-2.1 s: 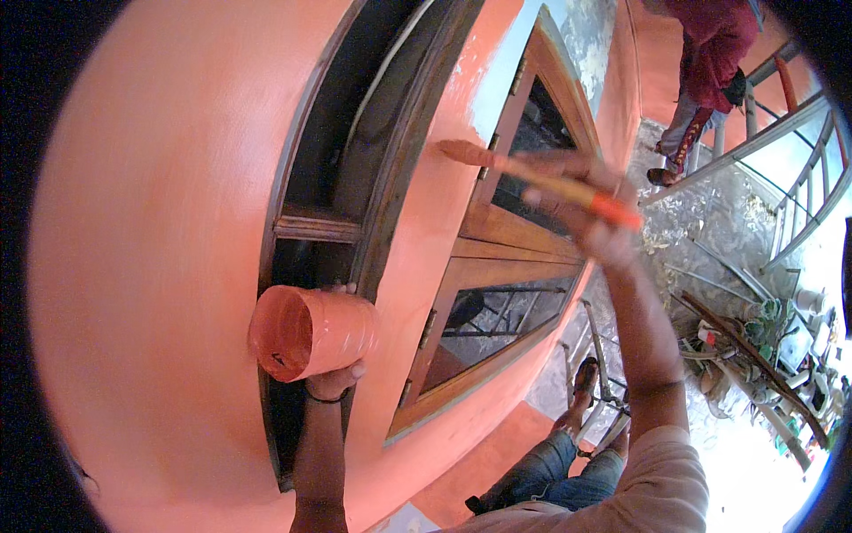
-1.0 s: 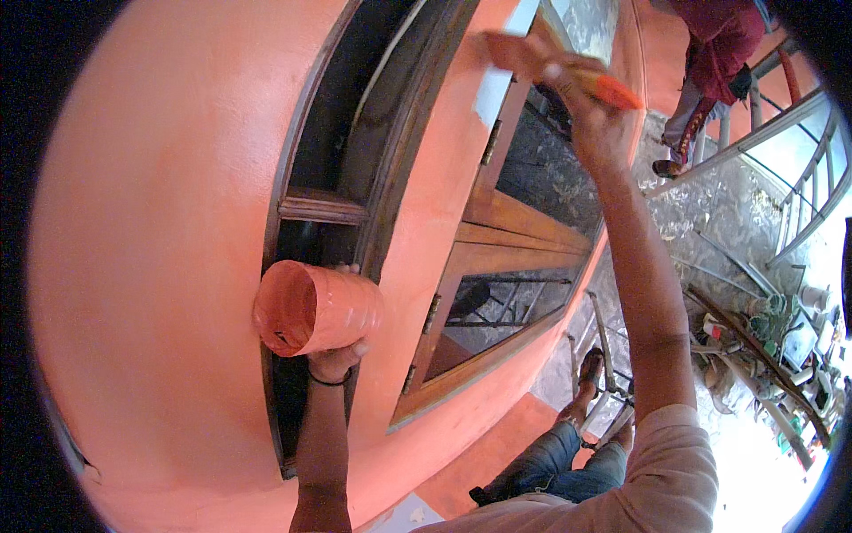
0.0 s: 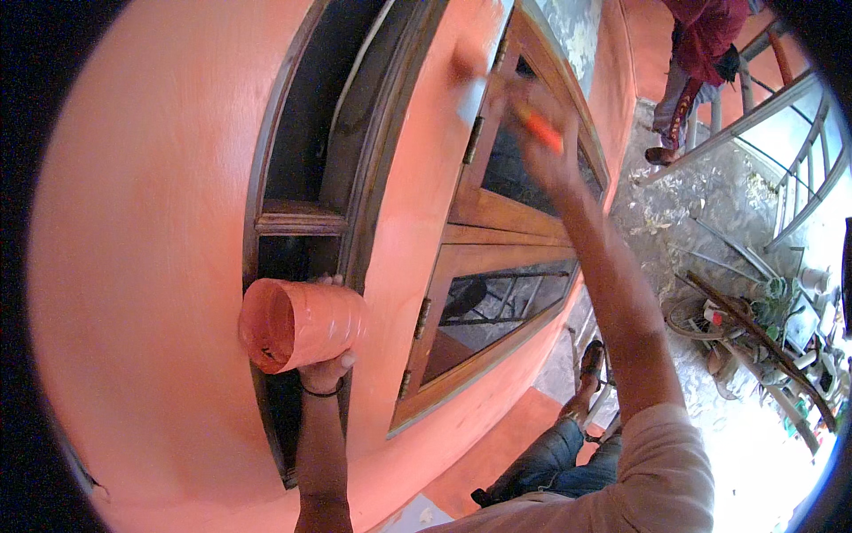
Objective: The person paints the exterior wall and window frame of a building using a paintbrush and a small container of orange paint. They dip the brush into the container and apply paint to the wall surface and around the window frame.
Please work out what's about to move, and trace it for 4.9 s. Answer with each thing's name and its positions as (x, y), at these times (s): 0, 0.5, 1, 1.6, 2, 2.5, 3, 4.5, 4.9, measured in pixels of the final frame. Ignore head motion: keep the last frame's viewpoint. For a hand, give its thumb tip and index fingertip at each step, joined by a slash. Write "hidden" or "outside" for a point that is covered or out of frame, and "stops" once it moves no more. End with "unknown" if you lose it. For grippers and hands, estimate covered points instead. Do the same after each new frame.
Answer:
orange-handled paintbrush: (507, 101) (577, 74) (519, 121) (551, 25) (557, 7) (518, 161) (557, 30) outside (561, 47)
small plastic paint container: (304, 324) (306, 327) (309, 342) (302, 343) (297, 340) (297, 333) (298, 344) (301, 329) (302, 330)
left hand: (345, 345)/(312, 283) (335, 353)/(317, 287) (314, 340)/(317, 303) (363, 372)/(304, 299) (342, 355)/(300, 294) (333, 351)/(306, 297) (341, 361)/(306, 303) (362, 363)/(310, 286) (359, 364)/(314, 288)
right hand: (503, 116)/(498, 106) (586, 63)/(574, 62) (536, 110)/(524, 107) (561, 20)/(560, 18) outside/(544, 2) (534, 143)/(529, 151) (539, 6)/(516, 8) outside (557, 38)/(555, 42)

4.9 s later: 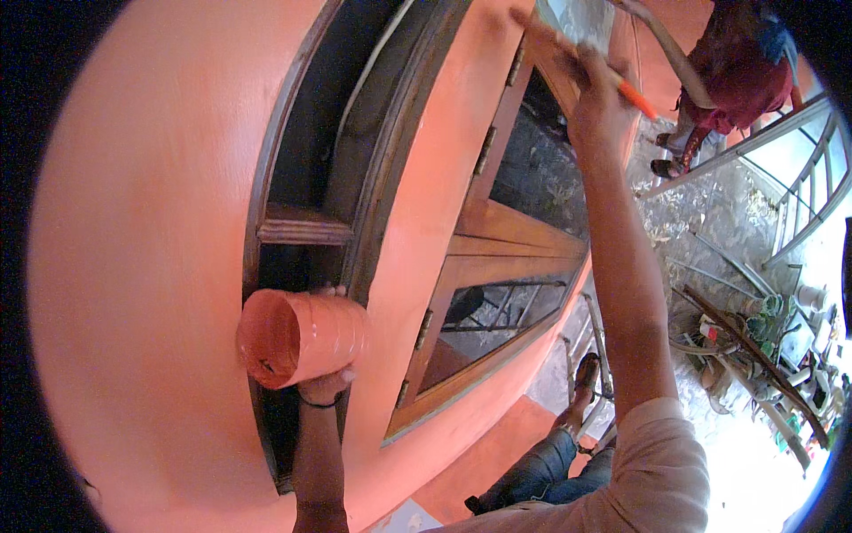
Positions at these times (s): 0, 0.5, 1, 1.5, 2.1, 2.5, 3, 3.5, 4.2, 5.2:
orange-handled paintbrush: (586, 61) (515, 236) (469, 329) (531, 141) hidden (304, 33) (176, 97) (641, 387) (685, 410) outside
small plastic paint container: (302, 337) (303, 322) (308, 311) (320, 306) (332, 316) (339, 319) (353, 302) (362, 280) (478, 388) (535, 473)
left hand: (360, 375)/(316, 294) (358, 366)/(308, 287) (346, 353)/(313, 293) (365, 349)/(320, 287) (377, 358)/(338, 295) (381, 363)/(341, 297) (386, 351)/(353, 278) (391, 336)/(358, 258) (511, 442)/(468, 355) (546, 496)/(515, 457)
right hand: (583, 52)/(580, 56) (513, 225)/(515, 235) (461, 335)/(471, 328) (523, 134)/(533, 146) unknown

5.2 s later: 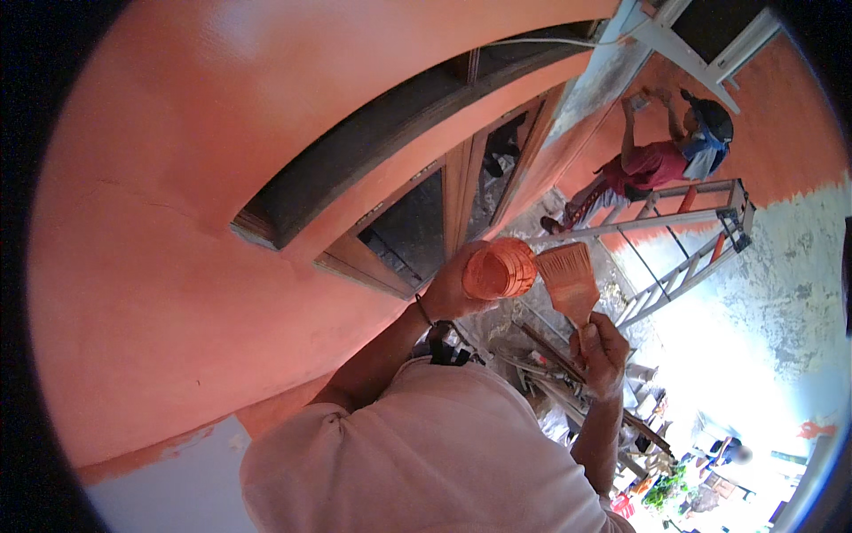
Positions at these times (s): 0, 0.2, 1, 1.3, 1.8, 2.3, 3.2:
orange-handled paintbrush: (579, 306) (592, 310) (556, 299) (543, 294) (569, 285) (581, 307) (612, 259)
small plastic paint container: (499, 269) (503, 275) (524, 299) (522, 296) (520, 289) (523, 279) (482, 162)
left hand: (496, 305)/(491, 248) (500, 308)/(497, 251) (506, 321)/(516, 264) (511, 319)/(518, 262) (509, 314)/(513, 258) (517, 313)/(518, 254) (488, 205)/(476, 139)
right hand: (589, 325)/(576, 319) (605, 329)/(601, 316) (579, 325)/(586, 312) (558, 322)/(569, 307) (596, 306)/(605, 299) (607, 318)/(607, 316) (612, 290)/(621, 278)

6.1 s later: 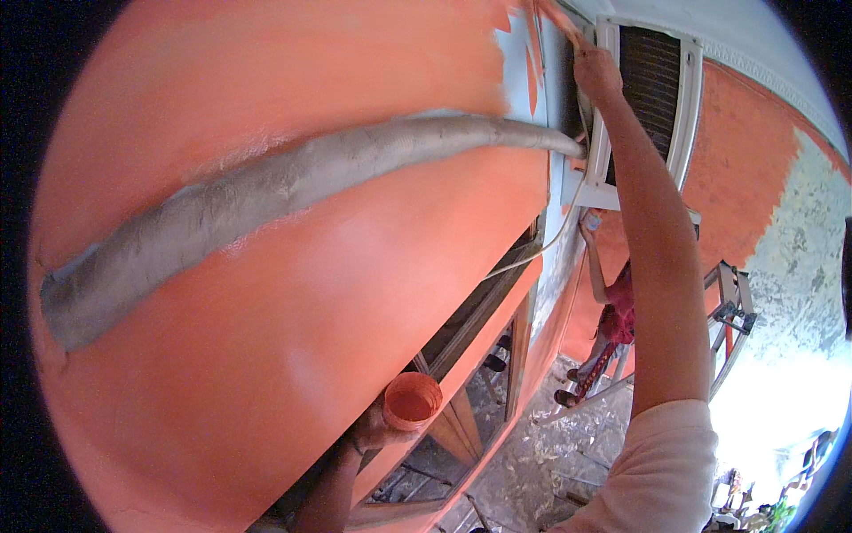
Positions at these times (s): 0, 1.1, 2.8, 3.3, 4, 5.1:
orange-handled paintbrush: (570, 29) (581, 75) (572, 81) (569, 75) (573, 92) (570, 116)
right hand: (577, 47)/(575, 36) (594, 75)/(597, 72) (583, 89)/(579, 83) (576, 84)/(568, 74) (586, 98)/(584, 97) (582, 102)/(582, 98)

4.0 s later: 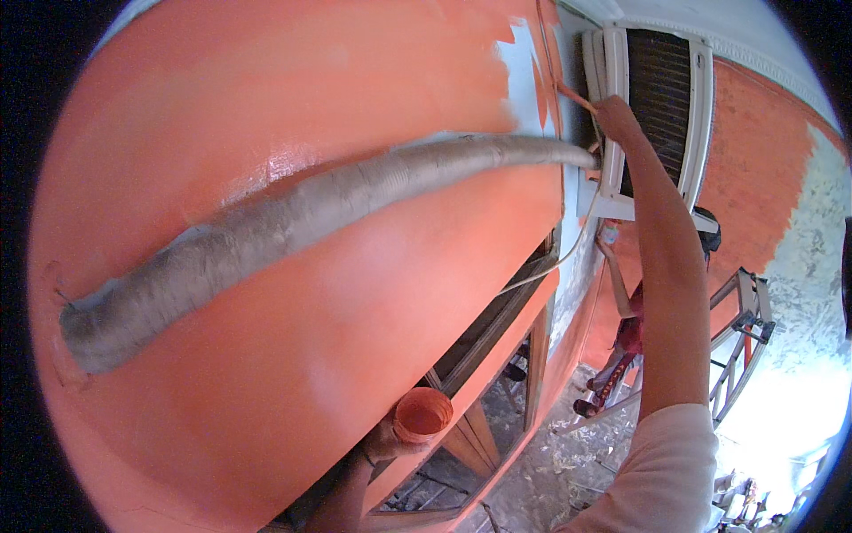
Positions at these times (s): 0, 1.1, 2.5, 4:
orange-handled paintbrush: (582, 101) (579, 126) (572, 122) (548, 46)
right hand: (595, 107)/(593, 106) (590, 112)/(590, 107) (581, 94)/(583, 91) (561, 65)/(561, 65)

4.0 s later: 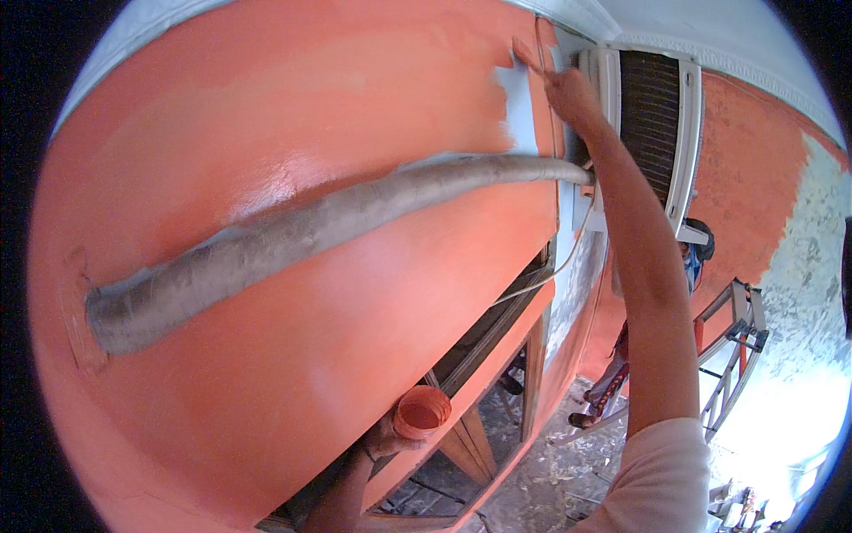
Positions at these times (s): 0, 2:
orange-handled paintbrush: (538, 69) (513, 117)
right hand: (549, 88)/(550, 88) (533, 129)/(543, 122)

